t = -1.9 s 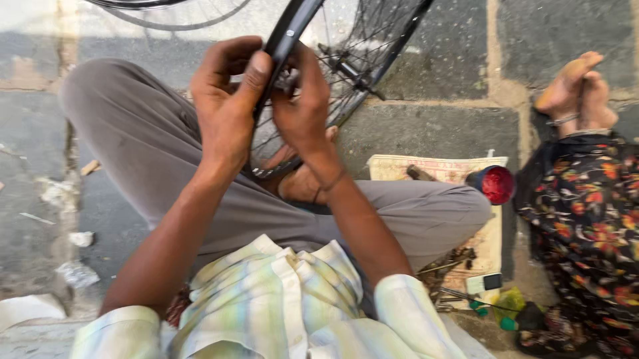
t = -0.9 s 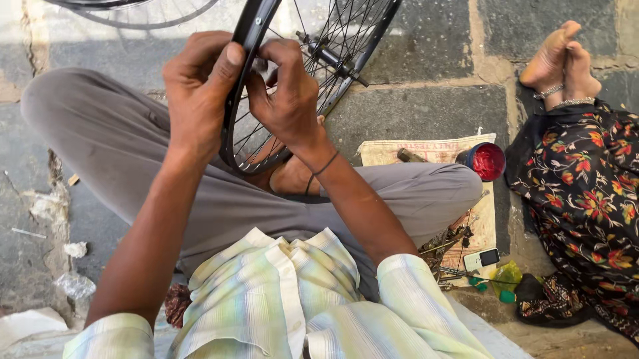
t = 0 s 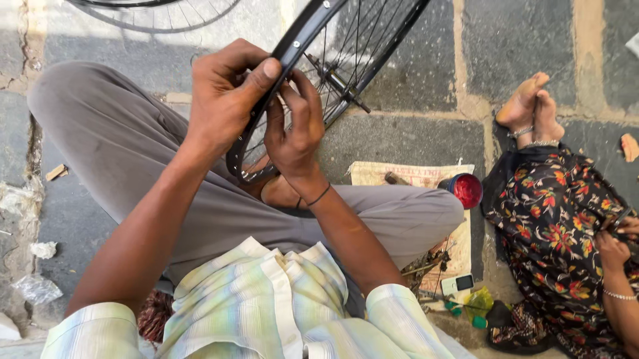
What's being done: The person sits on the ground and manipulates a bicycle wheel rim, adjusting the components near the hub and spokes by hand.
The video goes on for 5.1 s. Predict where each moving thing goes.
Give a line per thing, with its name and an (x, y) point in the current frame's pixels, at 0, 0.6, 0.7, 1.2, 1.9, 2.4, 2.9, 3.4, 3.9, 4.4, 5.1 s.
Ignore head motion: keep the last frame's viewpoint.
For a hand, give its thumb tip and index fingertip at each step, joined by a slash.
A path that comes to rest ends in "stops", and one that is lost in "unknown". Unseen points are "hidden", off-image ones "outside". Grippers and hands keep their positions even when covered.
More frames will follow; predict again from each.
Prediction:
black spoked bicycle wheel: (324, 75) (310, 78) (315, 80) (307, 80) (319, 78) (322, 86) (328, 78) (318, 81) (314, 83) (309, 80) (315, 79)
small round metal spoke wrench: (285, 95) (275, 98) (274, 98) (267, 101) (281, 89) (275, 97) (301, 75) (271, 97) (266, 83) (278, 90) (267, 88)
left hand: (274, 61)/(274, 69) (261, 97)/(255, 110) (264, 95)/(260, 109) (243, 66)/(244, 93) (261, 76)/(254, 82) (259, 81)/(257, 87) (266, 68)/(249, 101) (256, 83)/(255, 80) (250, 85)/(257, 91) (253, 40)/(243, 72) (248, 80)/(246, 85)
right hand: (272, 96)/(286, 83) (268, 127)/(260, 97) (267, 124)/(268, 94) (259, 113)/(271, 100) (271, 104)/(259, 62) (262, 110)/(278, 95) (301, 86)/(309, 69) (266, 103)/(277, 95) (256, 105)/(266, 94) (268, 100)/(279, 92) (257, 104)/(272, 79)

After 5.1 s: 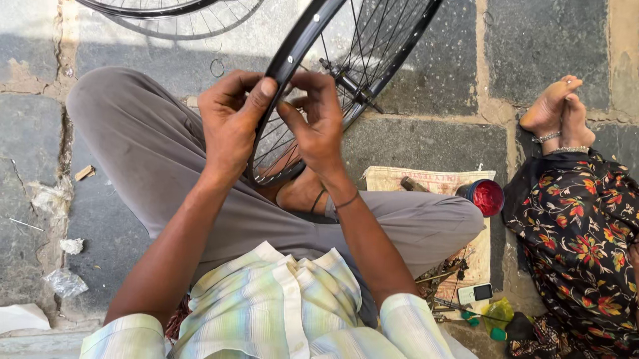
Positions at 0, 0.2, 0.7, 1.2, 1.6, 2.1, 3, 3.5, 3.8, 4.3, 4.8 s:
black spoked bicycle wheel: (339, 80) (349, 78) (333, 80) (327, 84) (347, 87) (350, 83) (343, 79) (335, 91) (336, 78) (339, 81) (328, 83)
small round metal spoke wrench: (290, 88) (324, 185) (326, 162) (328, 137) (331, 117) (292, 90) (286, 86) (316, 87) (333, 88) (287, 106) (257, 108)
left hand: (272, 81)/(269, 85) (273, 70)/(265, 80) (257, 74)/(261, 79) (265, 79)/(269, 78) (291, 91)/(294, 90) (287, 77)/(289, 77) (273, 74)/(269, 76) (286, 70)/(285, 75) (293, 54)/(275, 88) (268, 98)/(265, 112) (252, 94)/(254, 103)
right hand: (280, 104)/(295, 79) (275, 107)/(276, 75) (313, 109)/(329, 67) (391, 92)/(410, 63) (327, 112)/(338, 92) (280, 100)/(298, 93) (280, 101)/(298, 95) (289, 108)/(302, 95) (327, 103)/(348, 83) (279, 126)/(275, 97) (255, 115)/(269, 104)

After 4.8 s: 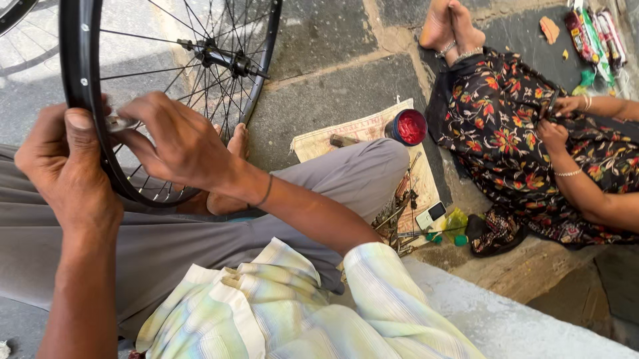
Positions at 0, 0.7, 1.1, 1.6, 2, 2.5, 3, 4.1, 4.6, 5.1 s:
black spoked bicycle wheel: (185, 65) (205, 50) (187, 57) (180, 68) (178, 70) (203, 68) (199, 65) (185, 70) (182, 66) (191, 74)
small round metal spoke wrench: (118, 122) (157, 103) (144, 91) (127, 107) (163, 58) (168, 88) (191, 77) (128, 102) (147, 93) (153, 86)
left hand: (89, 110)/(110, 118) (103, 79)/(133, 104) (98, 96)/(104, 117) (90, 102)/(111, 108) (104, 80)/(108, 103) (127, 102)/(145, 102) (117, 103)/(131, 94) (99, 97)/(120, 99) (99, 92)/(107, 94) (80, 48)/(87, 105)
right hand: (121, 130)/(128, 113) (160, 122)/(163, 101) (147, 97)/(140, 68) (129, 137)/(132, 111) (174, 93)/(185, 60) (167, 100)/(168, 78) (182, 98)/(191, 80) (140, 107)/(144, 81) (143, 107)/(152, 82) (151, 106)/(154, 89)

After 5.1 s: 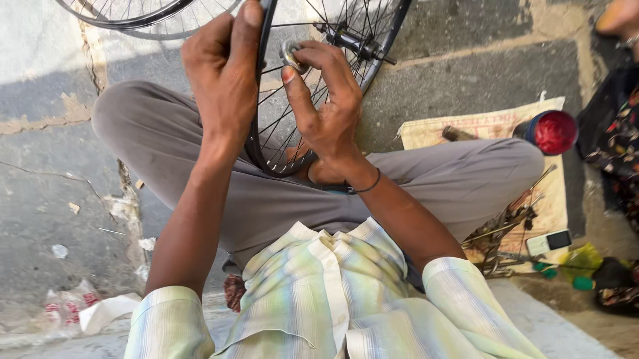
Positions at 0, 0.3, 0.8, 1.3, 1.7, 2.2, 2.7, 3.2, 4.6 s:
small round metal spoke wrench: (294, 56) (279, 62) (267, 66) (273, 55) (278, 65) (278, 49) (281, 61) (302, 53) (274, 81)
left hand: (249, 13)/(238, 64) (252, 57)/(248, 77) (243, 55)/(247, 46) (256, 48)/(269, 50) (252, 54)/(265, 55) (242, 51)/(239, 45) (256, 49)/(252, 65) (242, 38)/(232, 80) (249, 79)/(258, 86)
right hand: (287, 74)/(293, 59) (285, 83)/(291, 44) (258, 69)/(270, 58) (264, 78)/(282, 76) (264, 68)/(281, 55) (278, 65)/(290, 29) (266, 77)/(277, 59) (307, 63)/(318, 38) (274, 98)/(284, 59)

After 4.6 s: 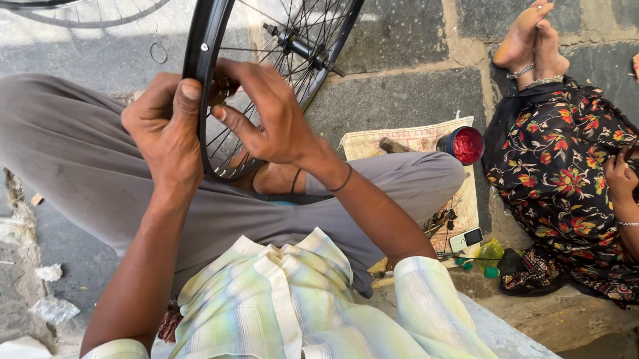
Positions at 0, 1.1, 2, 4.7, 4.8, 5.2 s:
black spoked bicycle wheel: (280, 55) (274, 68) (253, 84) hidden hidden (284, 63)
small round metal spoke wrench: (221, 88) (216, 98) (230, 89) hidden hidden (221, 122)
left hand: (193, 86)/(203, 93) (192, 84)/(189, 100) (190, 83)/(182, 114) unknown
right hand: (221, 105)/(230, 65) (223, 115)/(192, 66) (233, 100)/(241, 72) (175, 136)/(185, 118) (182, 132)/(188, 103) (213, 132)/(217, 115)

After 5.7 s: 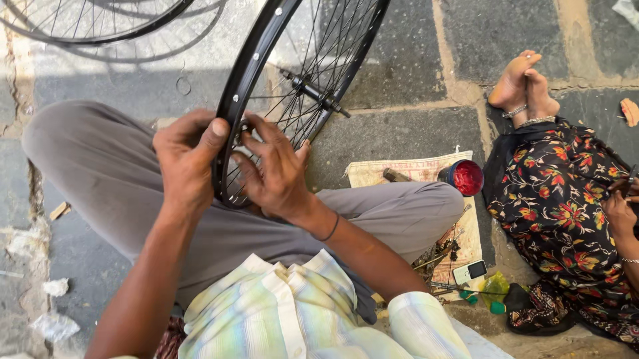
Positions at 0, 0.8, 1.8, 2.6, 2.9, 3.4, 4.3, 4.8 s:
black spoked bicycle wheel: (302, 90) (299, 96) (296, 93) (296, 104) (304, 110) (309, 95) (294, 94) (293, 107)
small round metal spoke wrench: (245, 130) (263, 117) (282, 111) hidden hidden hidden (325, 103) hidden
left hand: (226, 124)/(228, 128) (231, 111)/(246, 115) (272, 134)/(244, 105) (287, 149)/(265, 115) (293, 158)/(280, 120) (300, 143)/(272, 107) (297, 112)/(278, 84) (296, 149)/(270, 125)
right hand: (242, 144)/(254, 132) (259, 130)/(266, 111) (283, 117)/(291, 89) (267, 137)/(290, 117) (275, 148)/(293, 137) (290, 131)/(316, 116) (321, 117)/(332, 102) (286, 149)/(281, 110)

